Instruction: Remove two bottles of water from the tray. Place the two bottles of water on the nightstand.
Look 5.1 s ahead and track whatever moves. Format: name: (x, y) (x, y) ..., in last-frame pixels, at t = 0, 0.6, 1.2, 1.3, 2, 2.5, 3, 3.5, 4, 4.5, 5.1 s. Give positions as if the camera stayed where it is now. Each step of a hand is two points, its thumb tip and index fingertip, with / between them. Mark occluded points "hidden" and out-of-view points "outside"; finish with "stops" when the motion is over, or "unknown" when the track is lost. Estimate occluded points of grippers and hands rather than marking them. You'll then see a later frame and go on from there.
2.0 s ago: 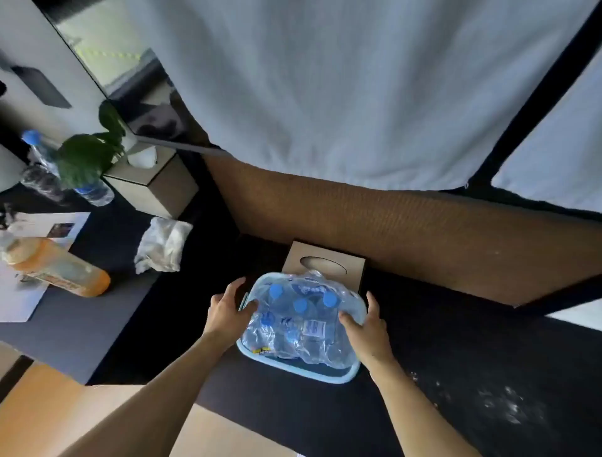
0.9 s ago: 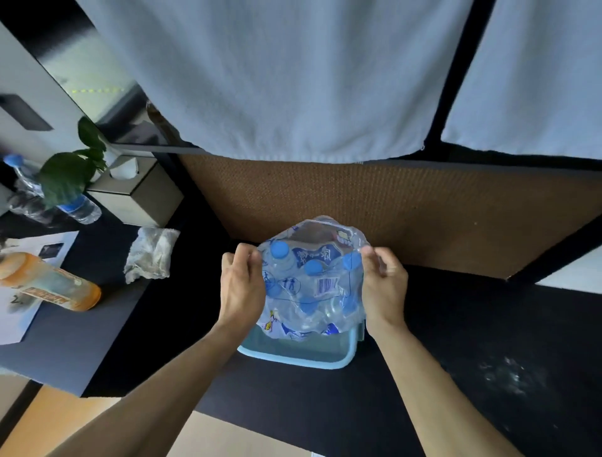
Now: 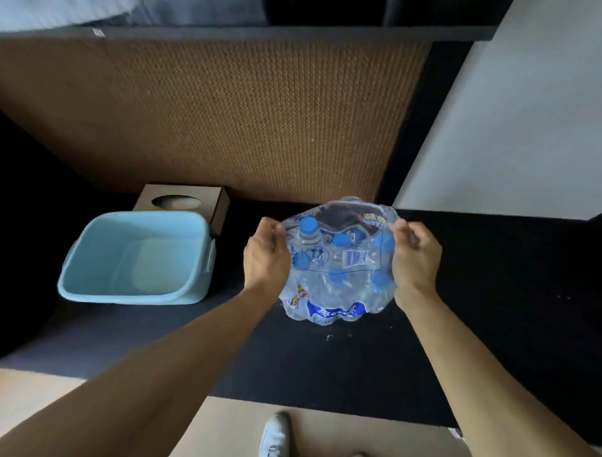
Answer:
water bottle with blue cap: (309, 241) (300, 252) (300, 249) (300, 249) (302, 251) (372, 63) hidden hidden hidden hidden hidden
water bottle with blue cap: (340, 253) (334, 264) (333, 263) (333, 263) (333, 263) (474, 76) hidden hidden hidden hidden hidden
left hand: (276, 227)/(279, 240) (286, 232)/(286, 243) (284, 234)/(279, 234) (278, 216)/(275, 211) (309, 252)/(304, 230) (438, 6)/outside unknown
right hand: (400, 221)/(391, 237) (398, 235)/(386, 250) (414, 246)/(400, 256) (409, 227)/(410, 223) (325, 256)/(343, 250) outside/(521, 2) unknown

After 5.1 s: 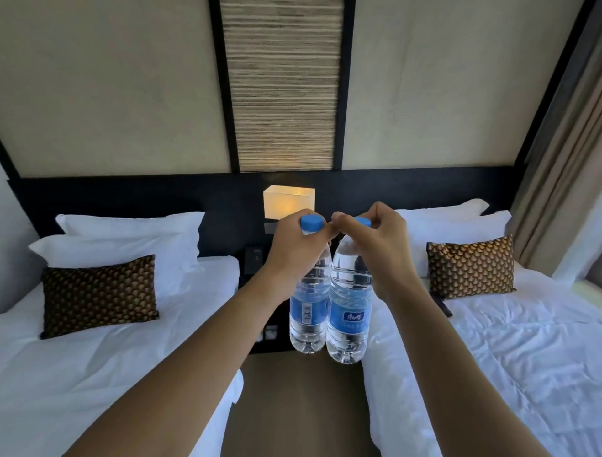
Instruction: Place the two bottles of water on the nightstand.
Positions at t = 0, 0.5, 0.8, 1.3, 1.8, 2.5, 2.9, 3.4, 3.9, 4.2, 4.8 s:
water bottle with blue cap: (310, 287) (316, 183) (324, 181) (322, 227) (317, 250) stops
water bottle with blue cap: (352, 294) (333, 183) (337, 182) (332, 228) (325, 250) stops
left hand: (337, 219)/(325, 233) (331, 156)/(324, 163) (335, 162)/(328, 169) (331, 214)/(325, 218) (325, 237)/(320, 241) (322, 239)/(320, 239) (324, 241)/(317, 238) (319, 240)/(320, 238) stops
right hand: (335, 213)/(362, 226) (329, 151)/(341, 158) (333, 160)/(340, 167) (329, 212)/(334, 216) (324, 235)/(328, 238) (323, 239)/(328, 241) stops

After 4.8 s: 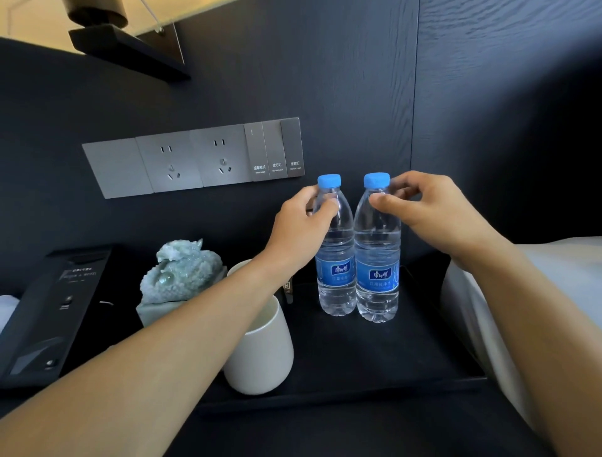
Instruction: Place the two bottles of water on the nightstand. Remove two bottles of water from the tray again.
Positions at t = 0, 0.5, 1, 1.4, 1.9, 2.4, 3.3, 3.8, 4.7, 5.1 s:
water bottle with blue cap: (335, 248) (334, 249) (331, 249) (330, 250) (330, 244) (330, 243) (318, 175) hidden hidden hidden
water bottle with blue cap: (377, 250) (376, 250) (374, 250) (372, 246) (370, 242) (370, 241) (383, 229) hidden hidden hidden
left hand: (334, 199)/(335, 190) (341, 208)/(327, 195) (338, 212)/(331, 197) (344, 212)/(329, 196) (340, 209)/(324, 191) (341, 210)/(322, 190) (397, 145)/(389, 142) unknown
right hand: (375, 193)/(380, 192) (372, 193)/(379, 189) (371, 190)/(375, 179) (369, 192)/(373, 183) (365, 198)/(375, 178) (363, 202)/(377, 181) (457, 100)/(433, 131) unknown

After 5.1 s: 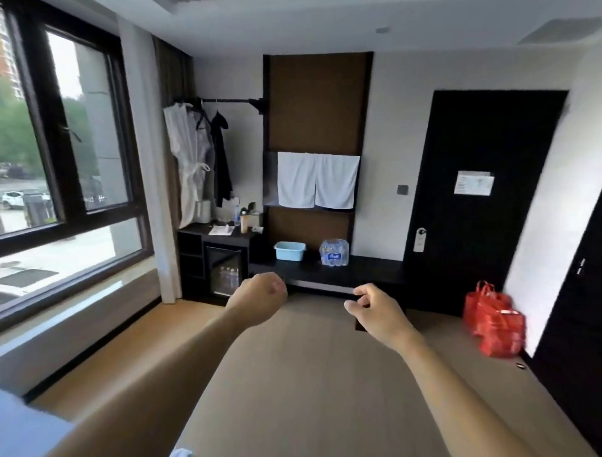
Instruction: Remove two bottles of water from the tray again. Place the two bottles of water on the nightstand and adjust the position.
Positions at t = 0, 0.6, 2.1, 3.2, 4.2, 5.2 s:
water bottle with blue cap: hidden hidden (332, 229) (333, 249) (355, 193) (329, 215)
water bottle with blue cap: hidden hidden (337, 226) (339, 246) (361, 190) (313, 209)
left hand: (282, 292)/(286, 299) (315, 217)/(318, 218) (330, 225)/(332, 227) (332, 248)/(334, 247) (360, 188)/(361, 189) (327, 192)/(330, 190)
right hand: (345, 302)/(351, 294) (356, 215)/(356, 215) (339, 224)/(339, 225) (339, 245)/(341, 243) (361, 186)/(366, 187) (318, 179)/(326, 188)

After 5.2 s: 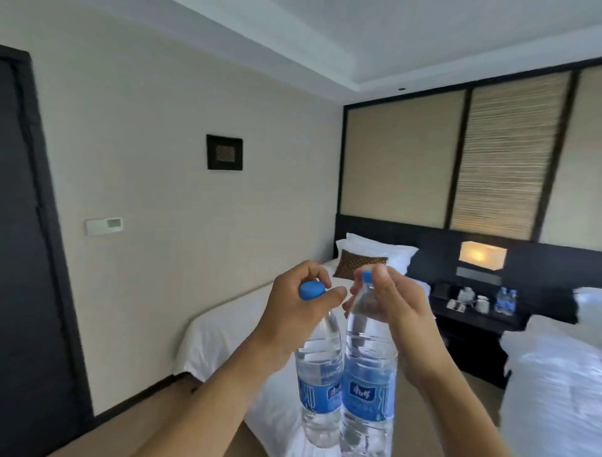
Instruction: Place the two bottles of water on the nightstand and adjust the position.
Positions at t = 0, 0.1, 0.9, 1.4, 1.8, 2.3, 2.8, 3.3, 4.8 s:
water bottle with blue cap: (320, 367) (376, 347) (455, 248) (475, 227) (484, 230) (499, 239) (502, 268) (497, 297) (497, 302)
water bottle with blue cap: (369, 372) (420, 349) (479, 238) (497, 222) (498, 226) (509, 237) (512, 267) (505, 297) (505, 303)
left hand: (344, 293)/(329, 295) (401, 279)/(390, 279) (478, 219)/(477, 217) (491, 207)/(492, 207) (497, 213)/(497, 213) (509, 228)/(508, 227) (514, 257)/(512, 256) (506, 287)/(504, 287) (501, 293)/(502, 289)
right hand: (375, 264)/(354, 278) (427, 259)/(405, 271) (481, 207)/(484, 207) (493, 200)/(496, 198) (494, 209)/(502, 208) (508, 224)/(513, 223) (512, 255)/(517, 256) (505, 284)/(509, 286) (505, 294)/(507, 292)

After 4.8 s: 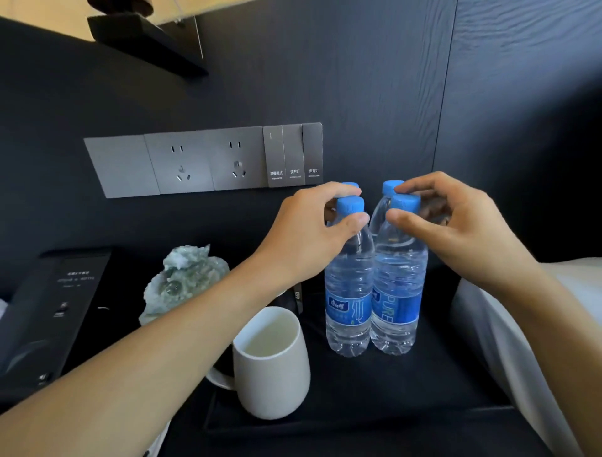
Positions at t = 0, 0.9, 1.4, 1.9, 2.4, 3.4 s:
left hand: (363, 215)/(359, 192) (363, 209)/(353, 198) (361, 211)/(353, 198) (354, 210)/(351, 194) (372, 224)/(352, 201) (372, 256)/(350, 210)
right hand: (391, 215)/(396, 195) (395, 212)/(398, 196) (394, 215)/(403, 194) (392, 219)/(400, 189) (390, 213)/(403, 205) (396, 224)/(391, 203)

